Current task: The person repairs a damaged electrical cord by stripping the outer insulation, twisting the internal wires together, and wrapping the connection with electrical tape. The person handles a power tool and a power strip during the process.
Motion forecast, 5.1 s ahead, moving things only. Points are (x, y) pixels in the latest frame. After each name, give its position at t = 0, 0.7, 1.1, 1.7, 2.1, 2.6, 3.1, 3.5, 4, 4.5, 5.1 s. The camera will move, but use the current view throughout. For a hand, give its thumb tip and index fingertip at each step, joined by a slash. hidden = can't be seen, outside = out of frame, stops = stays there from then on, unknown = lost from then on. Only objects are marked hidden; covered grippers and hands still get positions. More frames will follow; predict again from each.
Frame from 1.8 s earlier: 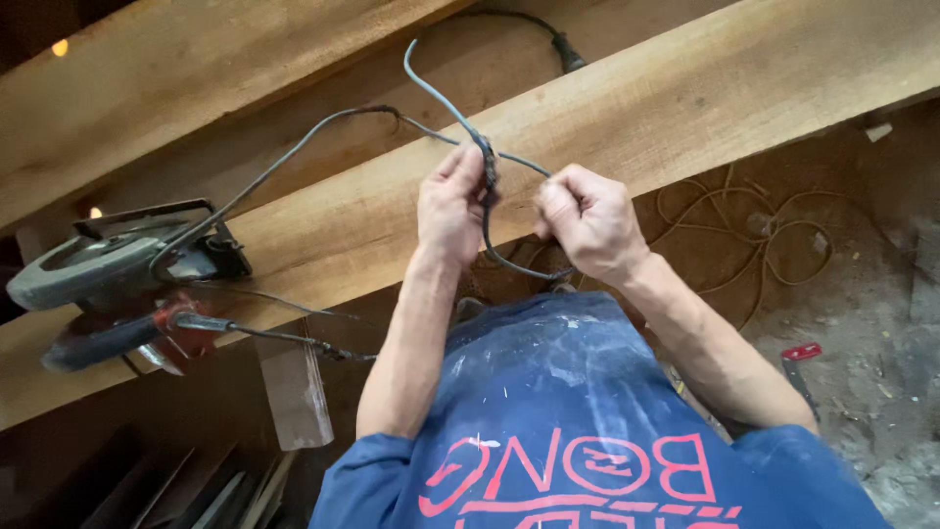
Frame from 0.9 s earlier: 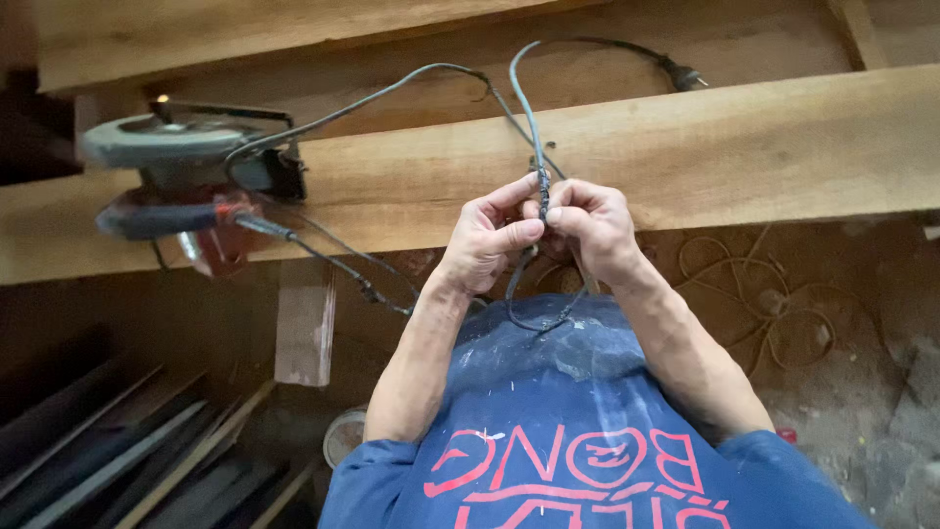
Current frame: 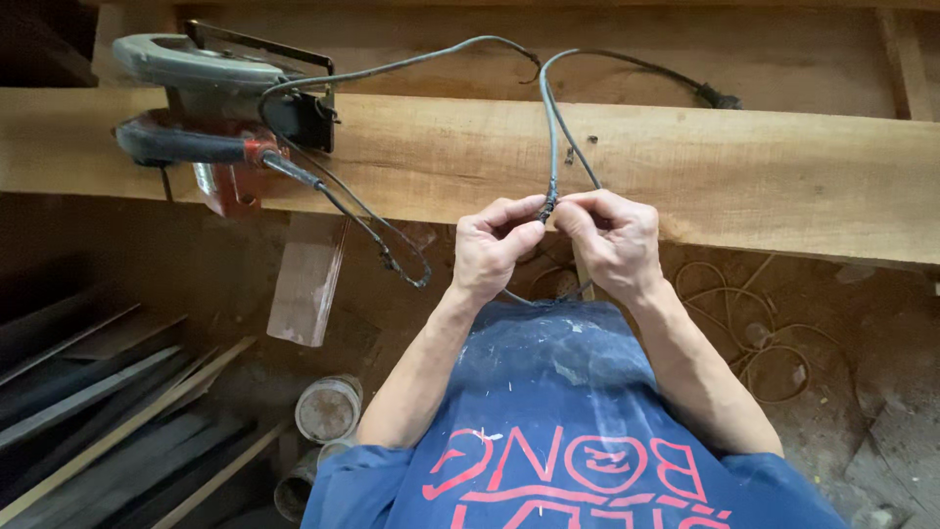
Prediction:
grey power cord with plug: (552, 191) (554, 202) (567, 207) (548, 211) (564, 213) (579, 221) (586, 232) (566, 236) (561, 179) (568, 201) (561, 201)
left hand: (538, 225)/(543, 199) (542, 236)/(552, 232) (553, 237)/(554, 230) (535, 224)/(542, 235) (552, 239)/(554, 241) (562, 243)/(572, 240) (577, 252)/(580, 239) (539, 171)/(545, 179) (579, 192)/(580, 208) (544, 165)/(571, 187) (544, 167)/(568, 188)
right hand: (561, 214)/(561, 203) (572, 214)/(573, 215) (580, 224)/(576, 229) (557, 237)/(551, 226) (570, 238)/(567, 234) (596, 241)/(585, 234) (594, 254)/(591, 253) (576, 259)/(577, 272) (583, 221)/(587, 237) (596, 227)/(599, 247) (571, 226)/(578, 226)

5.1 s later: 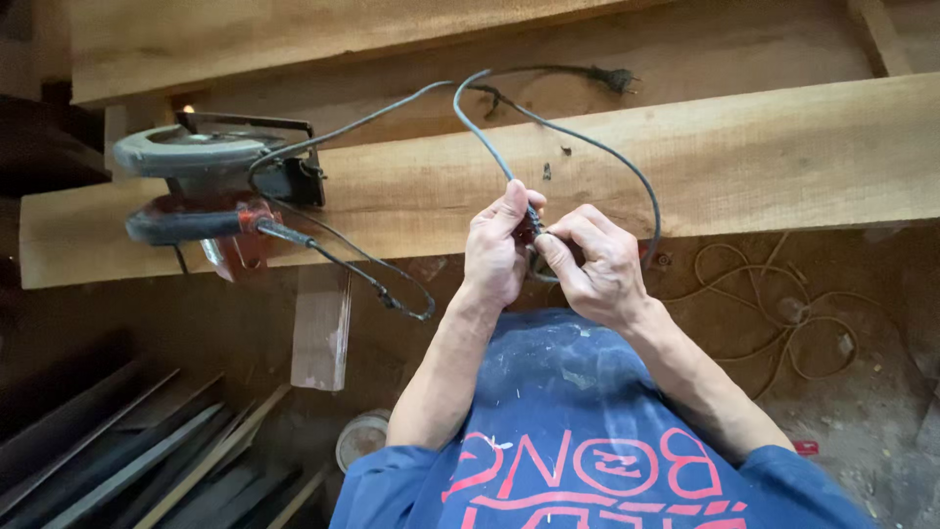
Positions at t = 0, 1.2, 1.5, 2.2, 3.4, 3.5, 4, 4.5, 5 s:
grey power cord with plug: (530, 215) (458, 173) (507, 196) (493, 205) (490, 224) (488, 219) (491, 217) (493, 232) (508, 234)
left hand: (509, 184)/(537, 200) (436, 140)/(457, 149) (492, 186)/(498, 164) (506, 237)/(504, 213) (477, 239)/(486, 238) (475, 237)/(484, 234) (501, 231)/(501, 233) (483, 217)/(491, 228) (499, 222)/(501, 233)
right hand: (542, 239)/(549, 237) (540, 288)/(552, 295) (560, 217)/(549, 210) (514, 238)/(517, 229) (539, 201)/(538, 198) (526, 222)/(524, 209) (514, 242)/(514, 242) (511, 249)/(503, 241) (514, 248)/(523, 238)

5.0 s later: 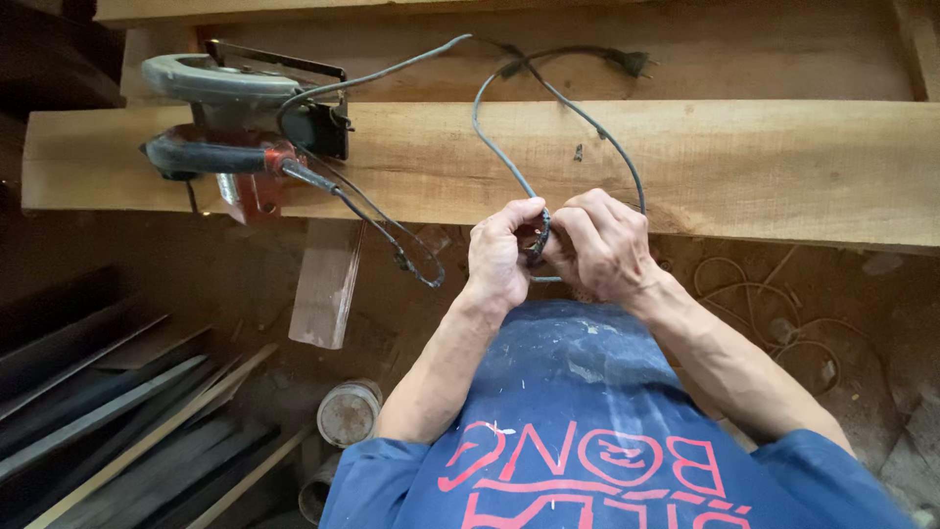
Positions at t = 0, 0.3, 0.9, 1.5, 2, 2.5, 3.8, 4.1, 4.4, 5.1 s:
grey power cord with plug: (542, 215) (557, 220) (601, 245) (592, 242) (611, 220) (616, 231) (542, 210) (534, 205) (546, 208) (541, 210)
left hand: (533, 202)/(533, 214) (543, 208)/(547, 216) (605, 259)/(611, 233) (585, 241)/(588, 229) (599, 227)/(596, 218) (609, 226)/(602, 219) (552, 218)/(560, 219) (543, 215)/(552, 208) (555, 222)/(557, 215) (552, 221)/(563, 212)
right hand: (547, 230)/(560, 221) (570, 240)/(578, 242) (614, 266)/(624, 257) (638, 246)/(630, 252) (614, 238)/(629, 225) (634, 236)/(633, 234) (565, 246)/(577, 242) (585, 237)/(575, 230) (563, 236)/(564, 243) (576, 245)/(584, 229)

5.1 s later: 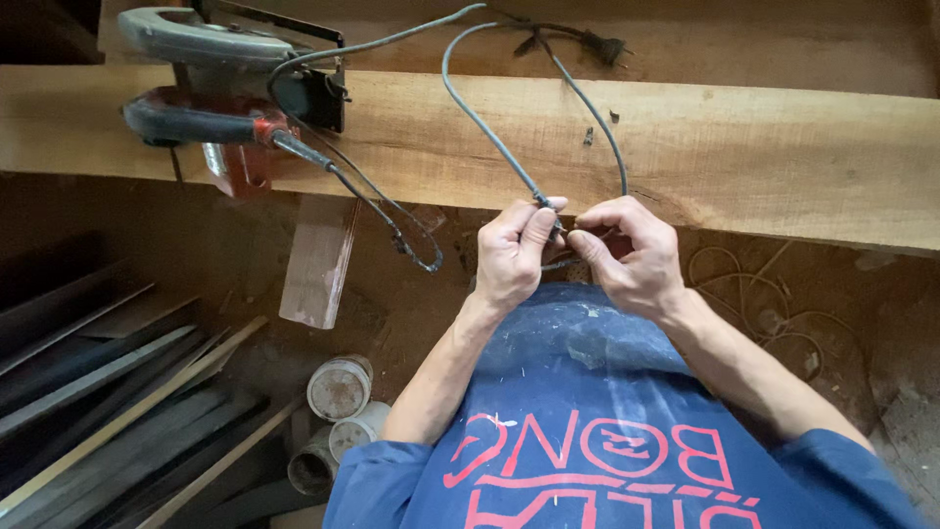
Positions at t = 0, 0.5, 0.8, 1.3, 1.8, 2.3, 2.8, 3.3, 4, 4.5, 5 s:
grey power cord with plug: (540, 200) (543, 206) (539, 206) (546, 205) (570, 191) (582, 193) (566, 203) (584, 193) (593, 192) (559, 184) (561, 195)
left hand: (552, 212)/(563, 203) (553, 230)/(559, 201) (552, 229)/(551, 193) (557, 221)/(551, 187) (579, 209)/(576, 174) (587, 216)/(590, 214) (580, 221)/(581, 217) (591, 223)/(583, 214) (595, 223)/(589, 210) (562, 211)/(558, 199) (553, 215)/(554, 204)
right hand: (575, 237)/(584, 221) (564, 239)/(569, 225) (565, 234)/(577, 214) (574, 229)/(582, 211) (595, 234)/(593, 209) (595, 221)/(602, 214) (600, 215)/(605, 218) (612, 216)/(615, 211) (614, 222)/(615, 216) (600, 217)/(604, 196) (620, 209)/(612, 212)

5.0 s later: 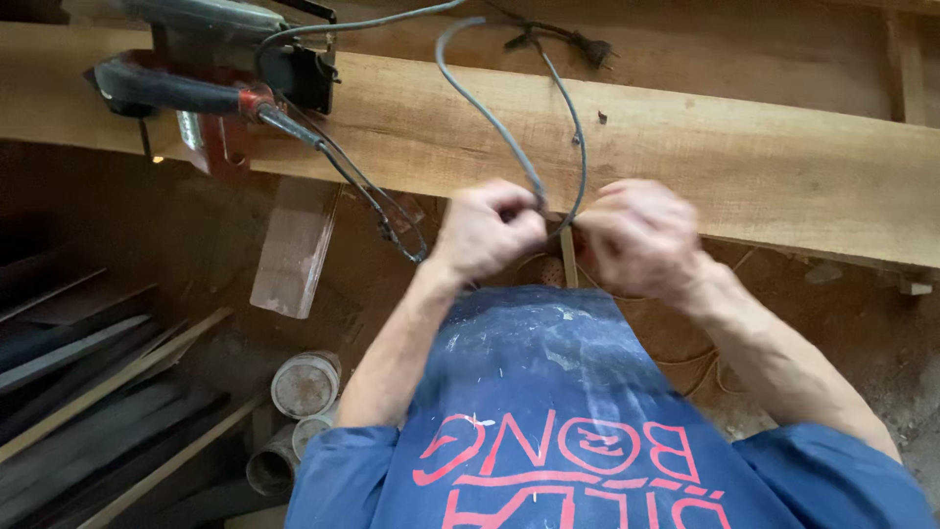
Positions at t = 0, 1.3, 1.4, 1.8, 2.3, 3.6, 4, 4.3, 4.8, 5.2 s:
grey power cord with plug: (539, 198) (523, 188) (524, 188) (508, 189) (511, 200) (518, 185) (508, 174) (519, 207) (526, 207) (513, 226)
left hand: (530, 217)/(532, 208) (522, 212)/(522, 203) (523, 210)/(525, 206) (516, 205)/(525, 214) (514, 225)/(520, 210) (519, 205)/(521, 187) (512, 185)/(515, 175) (499, 197)/(504, 182) (514, 192)/(520, 177) (516, 223)/(511, 207)
right hand: (594, 216)/(587, 218) (545, 219)/(549, 202) (536, 220)/(540, 206) (534, 220)/(540, 211) (531, 223)/(526, 213) (533, 205)/(534, 199) (537, 209)/(534, 202) (544, 212)/(546, 214) (545, 214)/(536, 218) (514, 224)/(521, 213)

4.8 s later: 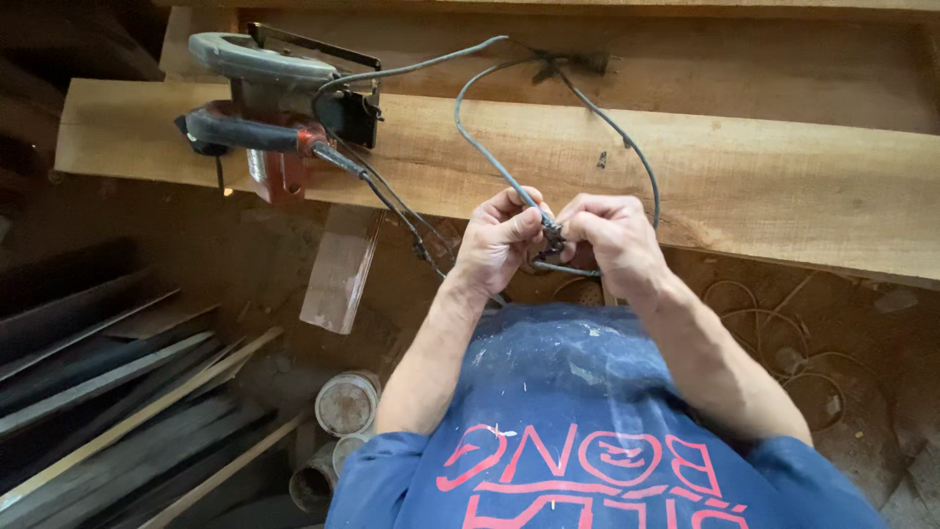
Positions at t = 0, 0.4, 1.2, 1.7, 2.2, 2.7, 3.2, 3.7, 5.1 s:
grey power cord with plug: (546, 222) (533, 239) (559, 232) (554, 236) (560, 222) (460, 218) (531, 207) (522, 192) (485, 195)
left hand: (534, 208)/(539, 194) (537, 236)/(531, 222) (551, 223)/(539, 214) (550, 242)/(538, 226) (548, 218)/(528, 202) (459, 176)/(480, 191) (526, 180)/(537, 193) (539, 200)/(551, 201) (515, 208)/(511, 193)
right hand: (564, 228)/(556, 232) (535, 238)/(541, 227) (573, 252)/(584, 228) (573, 251)/(573, 236) (576, 230)/(584, 222) (629, 220)/(623, 223) (545, 225)/(547, 209) (544, 222)/(554, 216) (560, 233)/(561, 233)

